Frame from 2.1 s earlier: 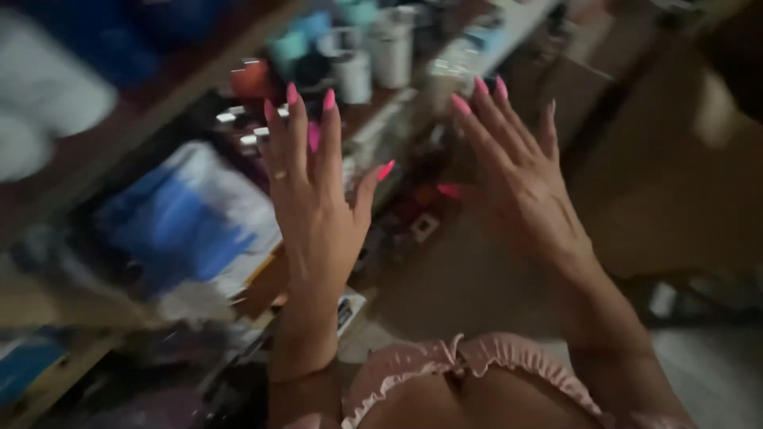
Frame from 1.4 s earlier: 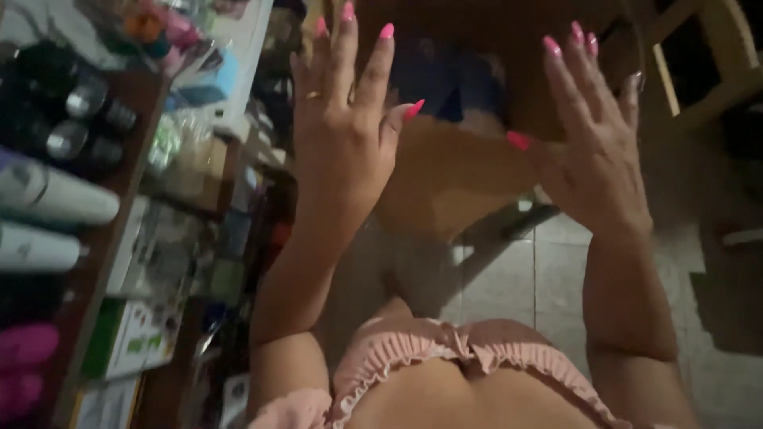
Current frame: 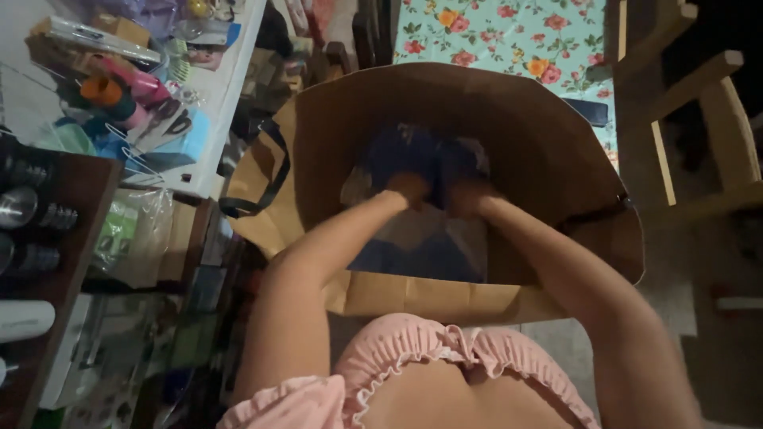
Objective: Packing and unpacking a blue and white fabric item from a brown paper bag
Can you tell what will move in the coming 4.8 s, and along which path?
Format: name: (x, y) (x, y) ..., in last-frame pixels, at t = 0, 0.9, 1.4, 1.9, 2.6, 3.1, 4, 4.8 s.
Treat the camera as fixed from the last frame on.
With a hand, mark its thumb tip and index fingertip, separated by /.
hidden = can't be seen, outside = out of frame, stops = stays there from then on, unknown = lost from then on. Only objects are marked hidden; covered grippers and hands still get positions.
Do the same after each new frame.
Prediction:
blue and white striped fabric flag: (427, 220) (432, 149) (420, 197) (444, 167) (416, 191) (460, 165) (474, 132) (474, 151)
left hand: (420, 211)/(421, 197) (401, 68)/(412, 58) (505, 128)/(539, 111) (317, 65)/(329, 46) (426, 75)/(434, 45) (302, 84)/(289, 71) (493, 60)/outside (367, 27)/outside
right hand: (445, 216)/(454, 205) (535, 135)/(541, 110) (493, 133)/(475, 107) (636, 104)/(646, 77) (505, 170)/(530, 39) (683, 116)/(697, 95) (533, 79)/(507, 38) (584, 128)/(548, 111)

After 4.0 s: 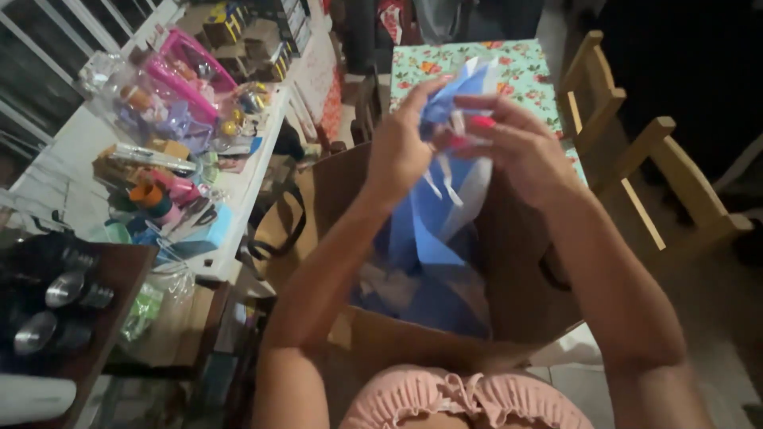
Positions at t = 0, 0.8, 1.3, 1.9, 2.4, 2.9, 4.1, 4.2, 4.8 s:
blue and white striped fabric flag: (441, 173) (441, 193) (454, 169) (431, 154) (411, 136) (425, 157) (453, 146) (440, 142) (424, 211)
left hand: (447, 124)/(442, 76) (357, 113)/(359, 91) (395, 132)/(395, 117) (374, 96)/(355, 76) (353, 68)/(318, 54) (353, 104)/(347, 67) (400, 153)/(397, 122) (393, 150)/(384, 112) (362, 217)/(352, 157)
right hand: (470, 128)/(450, 106) (517, 158)/(493, 152) (517, 115)/(513, 110) (534, 102)/(547, 81) (513, 85)/(523, 42) (520, 88)/(530, 65) (549, 74)/(537, 78) (551, 104)/(519, 82) (502, 193)/(498, 166)

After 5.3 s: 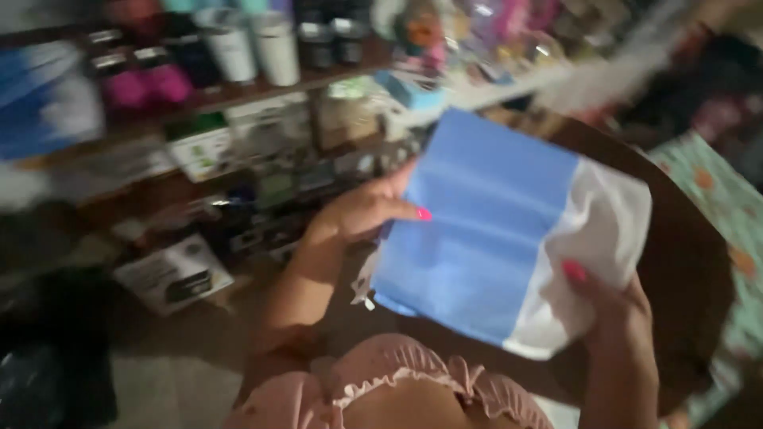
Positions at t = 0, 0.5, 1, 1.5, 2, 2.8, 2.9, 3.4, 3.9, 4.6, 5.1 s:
blue and white striped fabric flag: (507, 232) (112, 265) outside outside (136, 7) (82, 7) (82, 7) (82, 7) (82, 7) hidden hidden
left hand: (426, 215)/(437, 152) (107, 274)/(109, 204) outside (1, 96)/outside (151, 32)/outside (190, 96)/(188, 57) (164, 111)/(162, 70) (61, 64)/(35, 20) (246, 126)/(242, 78) (524, 172)/(523, 146) (484, 250)/(489, 245)
right hand: (565, 259)/(580, 230) (259, 234)/(274, 191) (99, 191)/(110, 154) (154, 96)/(180, 55) (256, 69)/(240, 7) (219, 111)/(221, 64) (205, 135)/(207, 83) (110, 99)/(112, 40) (279, 177)/(315, 131) (552, 240)/(587, 208) (562, 251)/(581, 225)

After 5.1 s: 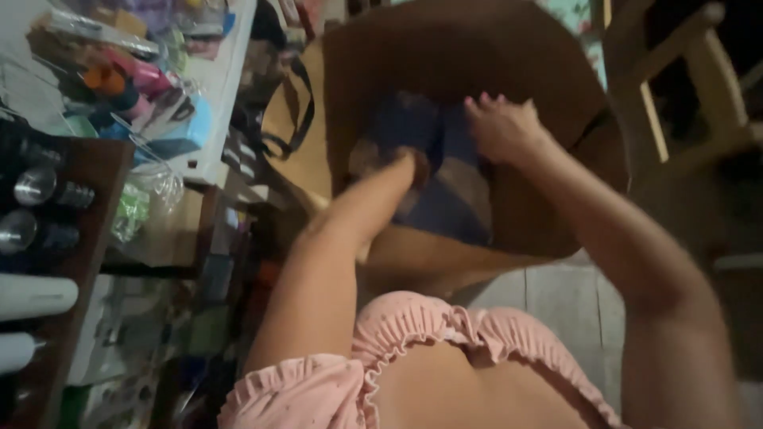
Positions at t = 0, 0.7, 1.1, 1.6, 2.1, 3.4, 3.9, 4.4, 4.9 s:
blue and white striped fabric flag: (423, 191) (427, 173) (432, 157) (455, 69) (453, 84) (503, 85) (488, 76) (506, 40) (536, 62)
left hand: (419, 186)/(415, 175) (395, 148)/(393, 153) (424, 91)/(425, 87) outside outside outside outside outside (470, 7)/outside
right hand: (479, 135)/(466, 99) (457, 154)/(464, 142) (454, 150)/(455, 94) (501, 11)/(502, 20) (502, 40)/(496, 22) outside (544, 45)/outside (565, 50)/(539, 18) outside

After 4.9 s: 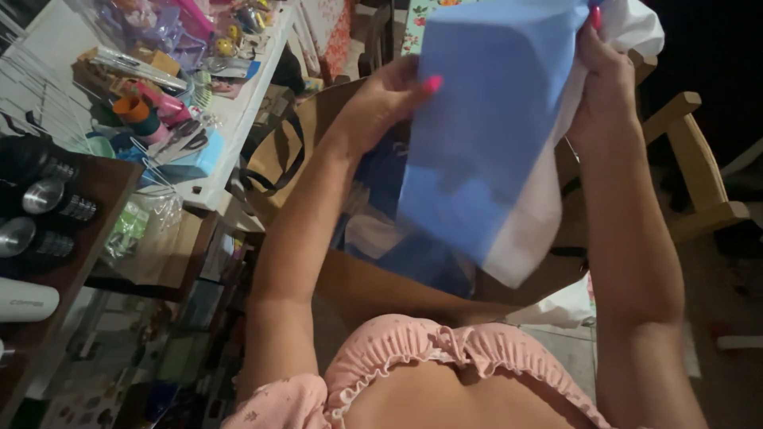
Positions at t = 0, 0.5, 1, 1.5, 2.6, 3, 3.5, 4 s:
blue and white striped fabric flag: (495, 131) (453, 89) (435, 80) (474, 98) (413, 129) (220, 255) outside outside
right hand: (587, 22)/(566, 18) (566, 46)/(577, 28) (519, 78)/(528, 30) (552, 78)/(583, 13) (462, 140)/(453, 98) (304, 230)/(284, 193) outside outside

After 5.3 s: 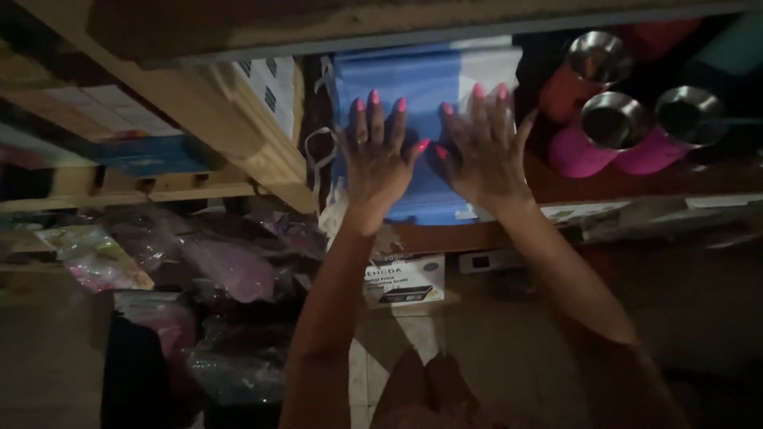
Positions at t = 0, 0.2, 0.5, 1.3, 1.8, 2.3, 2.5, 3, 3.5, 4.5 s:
right hand: (436, 151)/(440, 101) (435, 152)/(442, 102) (458, 147)/(469, 98) unknown

